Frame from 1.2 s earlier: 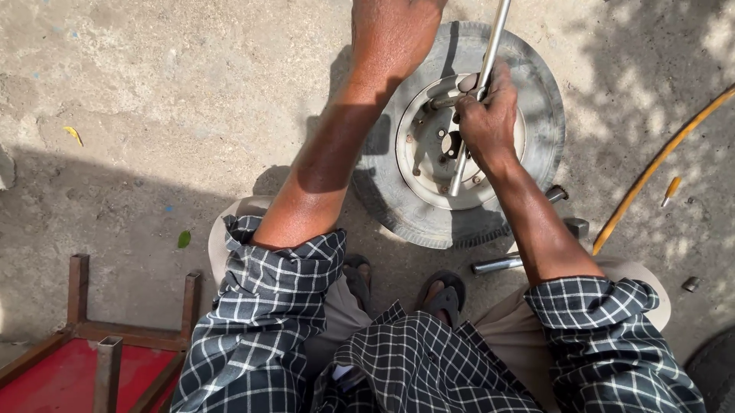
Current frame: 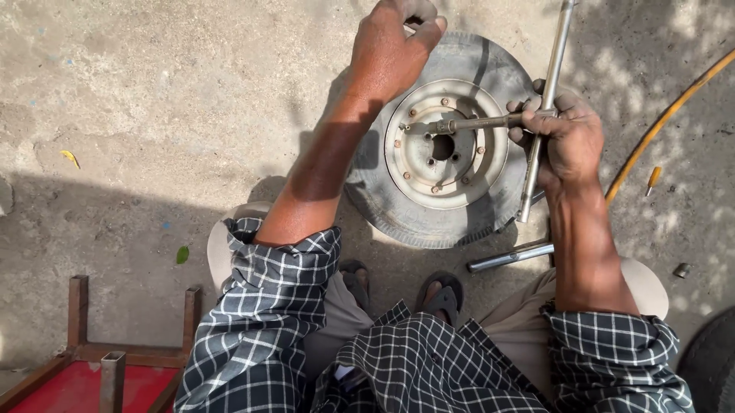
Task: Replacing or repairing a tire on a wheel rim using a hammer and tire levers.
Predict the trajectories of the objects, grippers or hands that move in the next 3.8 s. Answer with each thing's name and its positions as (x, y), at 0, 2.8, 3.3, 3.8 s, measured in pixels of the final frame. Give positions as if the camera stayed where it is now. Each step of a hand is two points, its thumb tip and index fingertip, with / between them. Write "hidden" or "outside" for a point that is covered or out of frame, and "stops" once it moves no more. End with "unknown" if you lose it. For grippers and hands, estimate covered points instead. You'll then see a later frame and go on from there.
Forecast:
metal T-handle socket wrench: (542, 116) (420, 128) (422, 136) (419, 146)
right hand: (528, 111)/(533, 83) (417, 147)/(408, 144) (418, 152)/(403, 133) (400, 164)/(419, 98)

